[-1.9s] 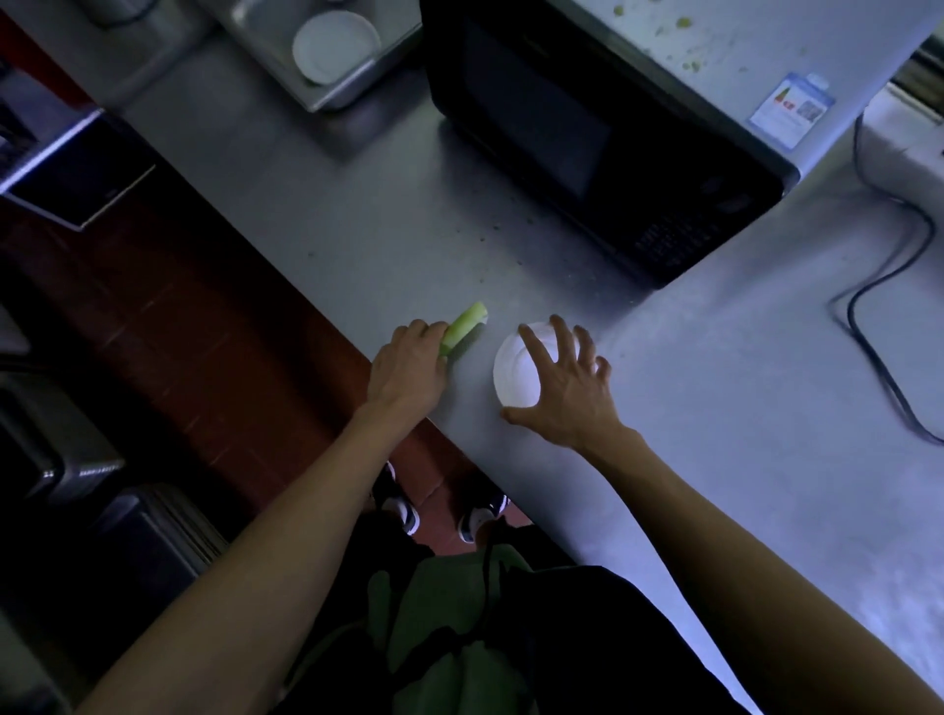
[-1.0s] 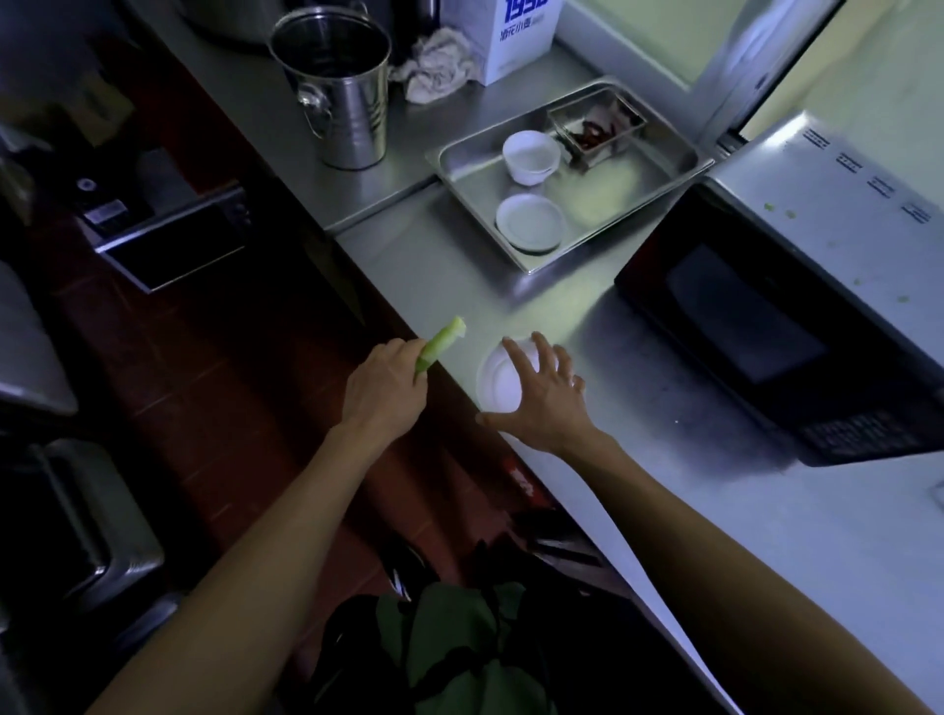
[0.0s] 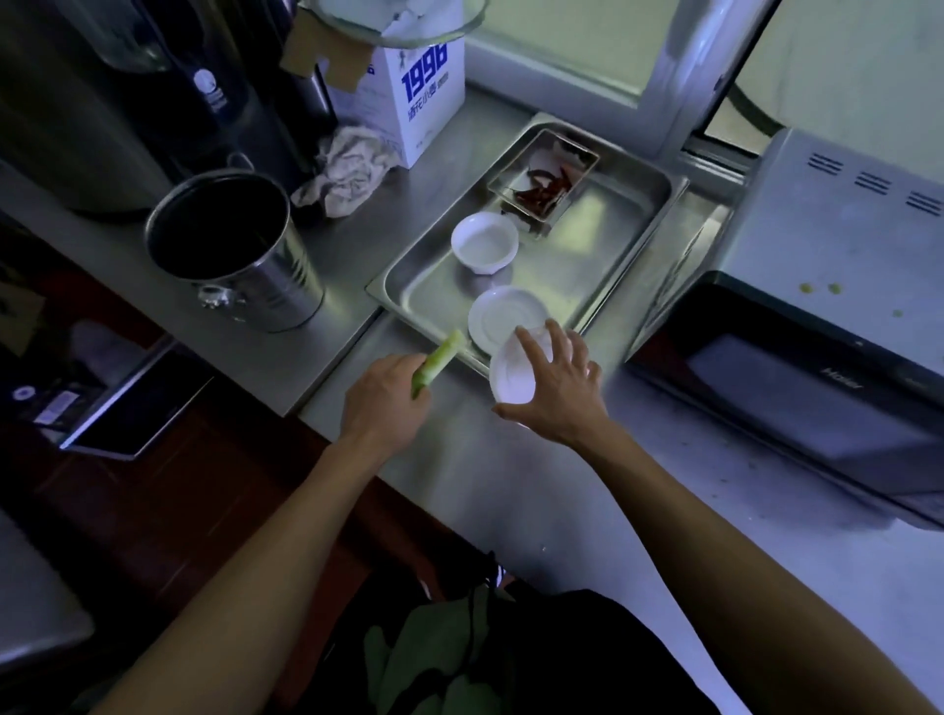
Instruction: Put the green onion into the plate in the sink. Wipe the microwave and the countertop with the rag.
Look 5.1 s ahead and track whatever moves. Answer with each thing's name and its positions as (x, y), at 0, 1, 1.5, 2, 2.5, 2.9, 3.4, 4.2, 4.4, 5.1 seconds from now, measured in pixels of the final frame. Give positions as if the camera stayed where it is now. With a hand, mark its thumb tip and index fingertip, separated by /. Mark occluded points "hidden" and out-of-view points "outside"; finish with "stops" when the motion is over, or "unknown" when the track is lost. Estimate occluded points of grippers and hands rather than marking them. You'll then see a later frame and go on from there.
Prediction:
green onion stalk: (431, 369) (486, 322) (509, 345) (517, 367) (520, 372) (515, 368) (532, 350) (506, 285) stops
small white plate: (525, 369) (500, 317) (508, 324) stops
left hand: (424, 387)/(424, 363) (439, 269)/(455, 252) (483, 290)/(490, 279) (502, 306)/(514, 297) (504, 309)/(517, 300) (480, 307)/(495, 297) (469, 315)/(487, 302) (566, 547)/(596, 523) (623, 657)/(656, 631) outside
right hand: (496, 410)/(522, 328) (463, 333)/(506, 286) (516, 305)/(538, 276) (543, 319)/(542, 302) (547, 318)/(547, 305) (531, 325)/(532, 301) (517, 337)/(521, 319) (605, 634)/(633, 610) outside outside

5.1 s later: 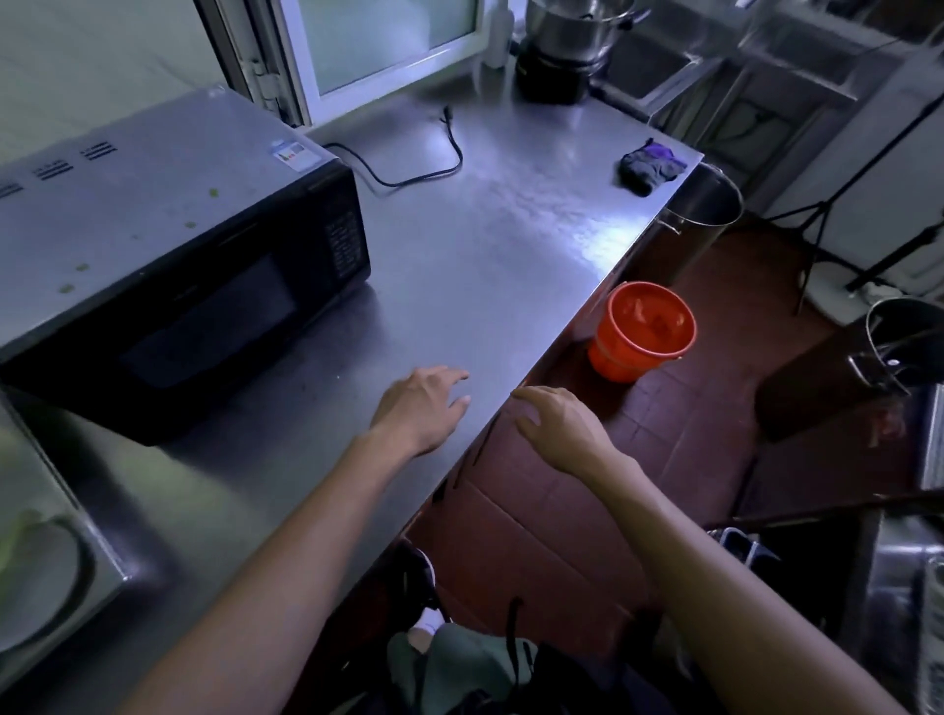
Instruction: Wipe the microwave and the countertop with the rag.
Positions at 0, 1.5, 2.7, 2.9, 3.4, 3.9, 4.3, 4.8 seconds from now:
dark gray and purple rag: (649, 167) (649, 167) (652, 158) (647, 167) (649, 181) (655, 225) (643, 245) (588, 289)
left hand: (467, 390)/(465, 366) (654, 248)/(649, 238) (656, 169)/(637, 150) (655, 179)/(637, 159) (653, 186)/(641, 173) (663, 225)/(647, 213) (663, 254)/(641, 232) (615, 303)/(584, 280)
right hand: (524, 414)/(517, 399) (707, 270)/(702, 262) (675, 169)/(666, 140) (664, 175)/(651, 149) (667, 187)/(656, 174) (678, 221)/(662, 214) (674, 244)/(646, 227) (618, 281)/(587, 266)

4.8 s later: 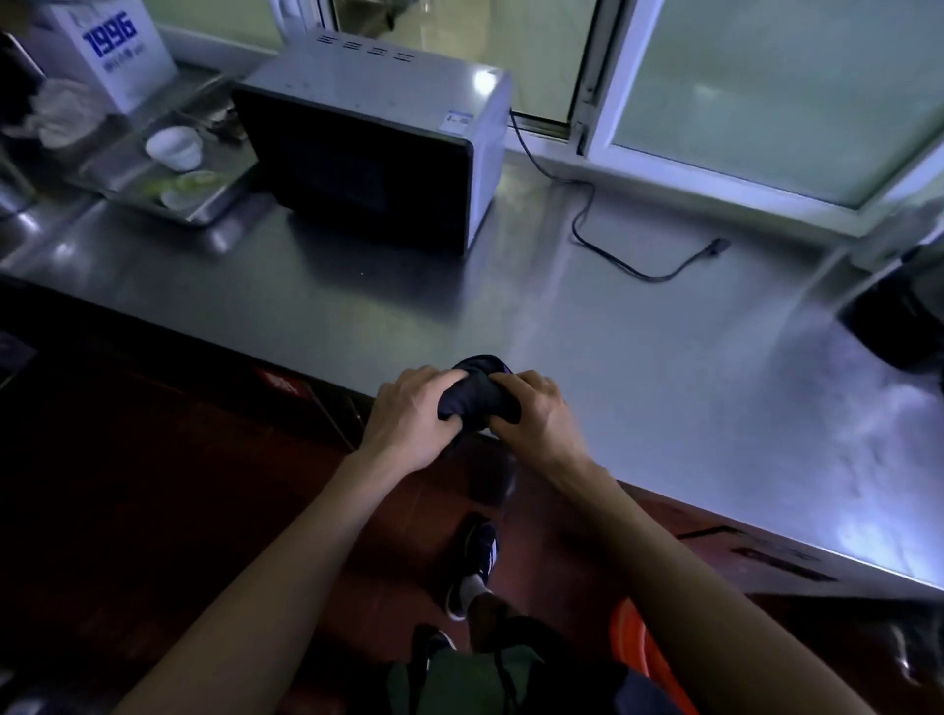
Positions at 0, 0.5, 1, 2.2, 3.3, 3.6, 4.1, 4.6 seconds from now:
dark gray and purple rag: (478, 394) (440, 237) (412, 132) (402, 58) (251, 24) (250, 24) (360, 55) (420, 68)
left hand: (448, 411)/(458, 366) (415, 275)/(421, 238) (402, 180)/(411, 144) (388, 97)/(383, 79) (236, 70)/(245, 74) (241, 72)/(249, 69) (315, 84)/(326, 76) (372, 86)/(383, 80)
right hand: (494, 416)/(492, 374) (454, 277)/(456, 246) (441, 186)/(447, 156) (403, 108)/(434, 93) (254, 69)/(297, 59) (263, 74)/(300, 63) (363, 96)/(395, 84) (417, 100)/(447, 94)

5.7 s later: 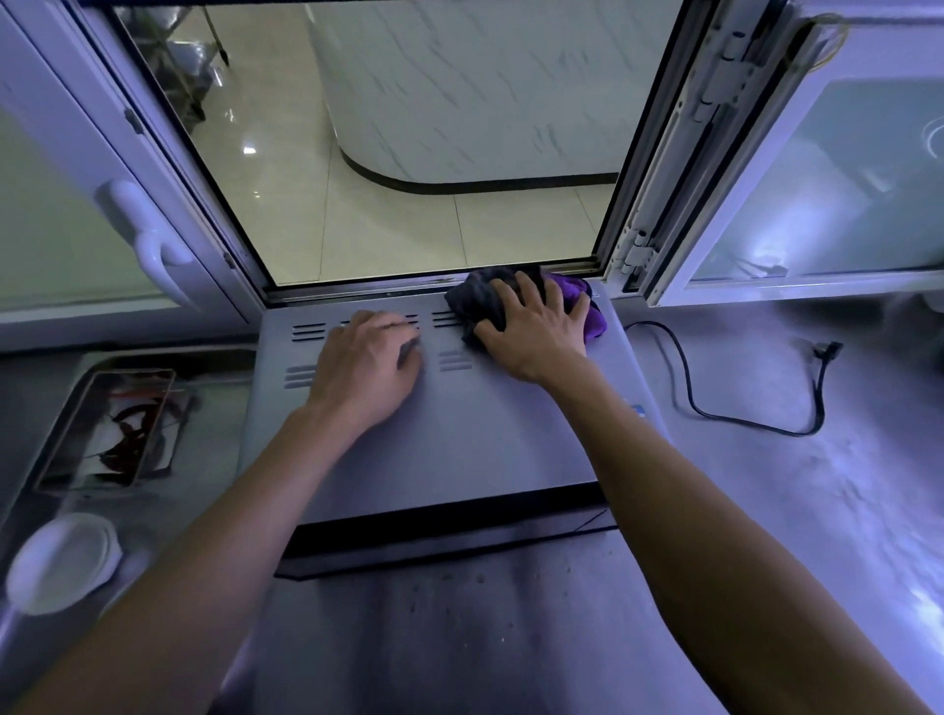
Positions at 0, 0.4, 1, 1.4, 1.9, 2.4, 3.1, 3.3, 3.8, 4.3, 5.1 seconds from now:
dark gray and purple rag: (521, 305) (400, 335) (300, 355) (281, 444) (348, 520) (512, 499) (603, 410) (592, 373) (545, 302) (514, 380) (556, 499)
left hand: (412, 348)/(411, 341) (285, 406)/(289, 401) (185, 450)/(205, 436) (144, 489)/(165, 481) (201, 529)/(228, 507) (360, 528)/(375, 493) (484, 433)/(486, 397) (480, 398)/(484, 365) (446, 363)/(451, 345) (422, 448)/(420, 424) (433, 513)/(443, 501)
right hand: (481, 320)/(498, 283) (358, 362)/(374, 316) (248, 387)/(277, 332) (228, 488)/(249, 420) (333, 574)/(326, 502) (479, 548)/(477, 481) (565, 429)/(576, 382) (556, 391)/(566, 344) (508, 319)/(517, 282) (478, 418)/(481, 369) (535, 541)/(528, 483)

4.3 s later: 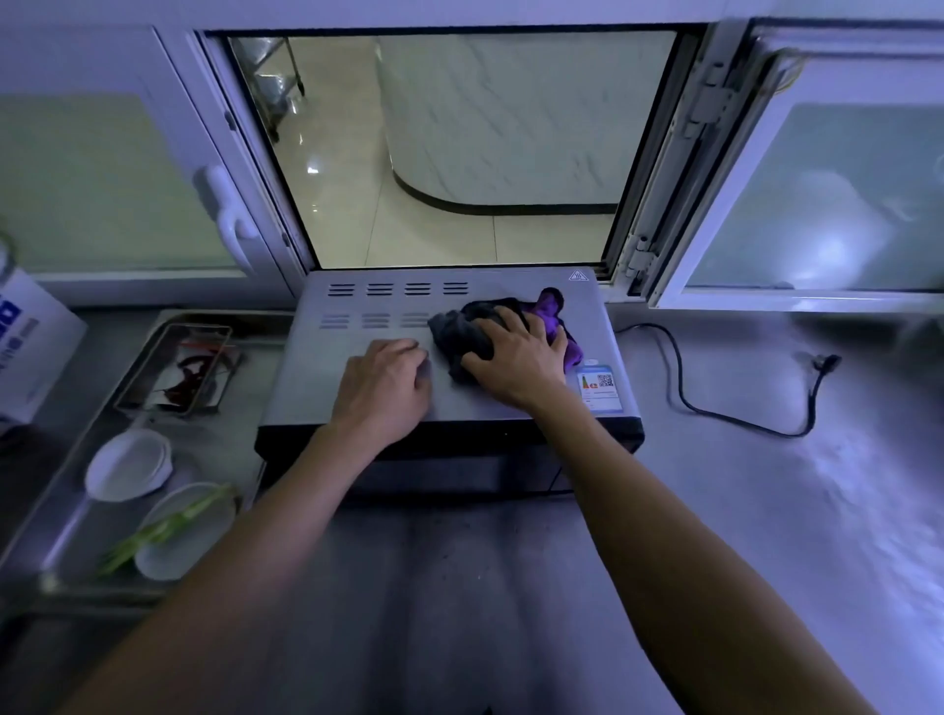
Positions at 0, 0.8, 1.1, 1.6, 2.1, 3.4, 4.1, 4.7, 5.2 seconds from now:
dark gray and purple rag: (501, 335) (523, 425) (527, 392) (513, 309) (501, 324) (504, 470) (470, 571) (402, 597) (337, 608)
left hand: (418, 376)/(420, 362) (420, 423)/(430, 418) (416, 393)/(423, 385) (413, 342)/(420, 337) (419, 351)/(429, 351) (483, 494)/(485, 439) (441, 583)/(446, 542) (379, 628)/(381, 587) (306, 625)/(326, 594)
right hand: (467, 360)/(476, 326) (501, 457)/(501, 412) (499, 412)/(500, 378) (490, 321)/(492, 302) (482, 341)/(487, 330) (504, 512)/(509, 435) (474, 612)/(478, 537) (392, 625)/(405, 576) (351, 636)/(338, 593)

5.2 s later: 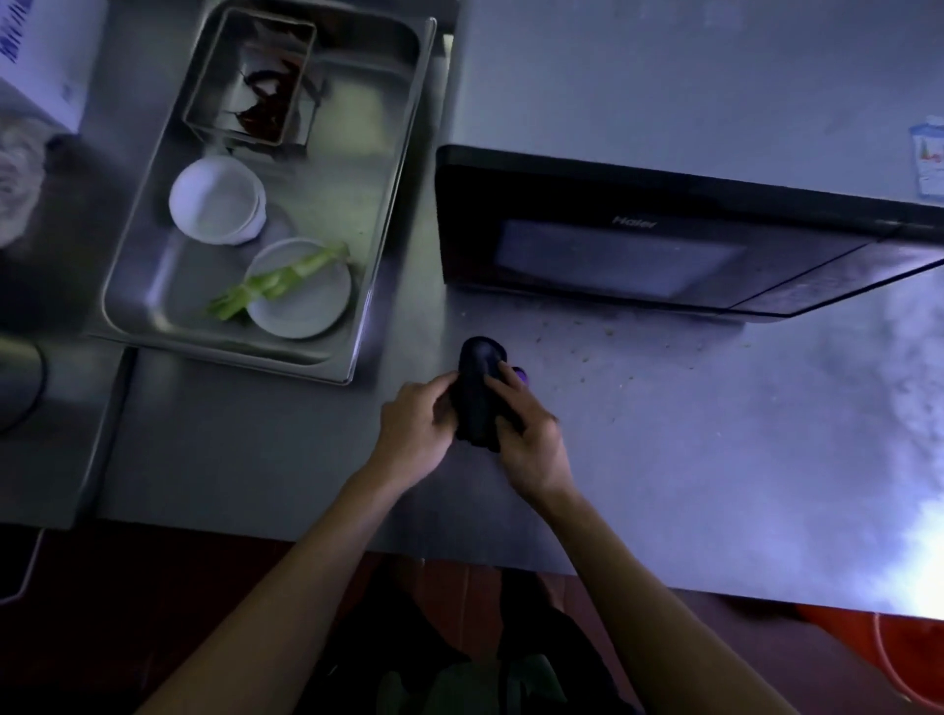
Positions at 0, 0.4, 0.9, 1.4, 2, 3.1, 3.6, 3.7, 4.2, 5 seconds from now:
dark gray and purple rag: (484, 392) (453, 388) (449, 313) (480, 316) (594, 342) (791, 358) (689, 382) (650, 380) (495, 391) (429, 463)
left hand: (453, 402)/(470, 377) (395, 384)/(423, 360) (401, 337)/(409, 305) (445, 301)/(450, 249) (499, 344)/(484, 293) (668, 397)/(667, 370) (564, 420)/(566, 393) (527, 429)/(531, 402) (371, 460)/(389, 436) (354, 486)/(365, 465)
right hand: (497, 420)/(483, 378) (439, 417)/(446, 376) (415, 352)/(431, 310) (449, 345)/(465, 308) (580, 357)/(595, 321) (756, 377)/(788, 335) (648, 401)/(677, 364) (616, 399)/(643, 363) (459, 409)/(486, 364) (399, 504)/(413, 449)

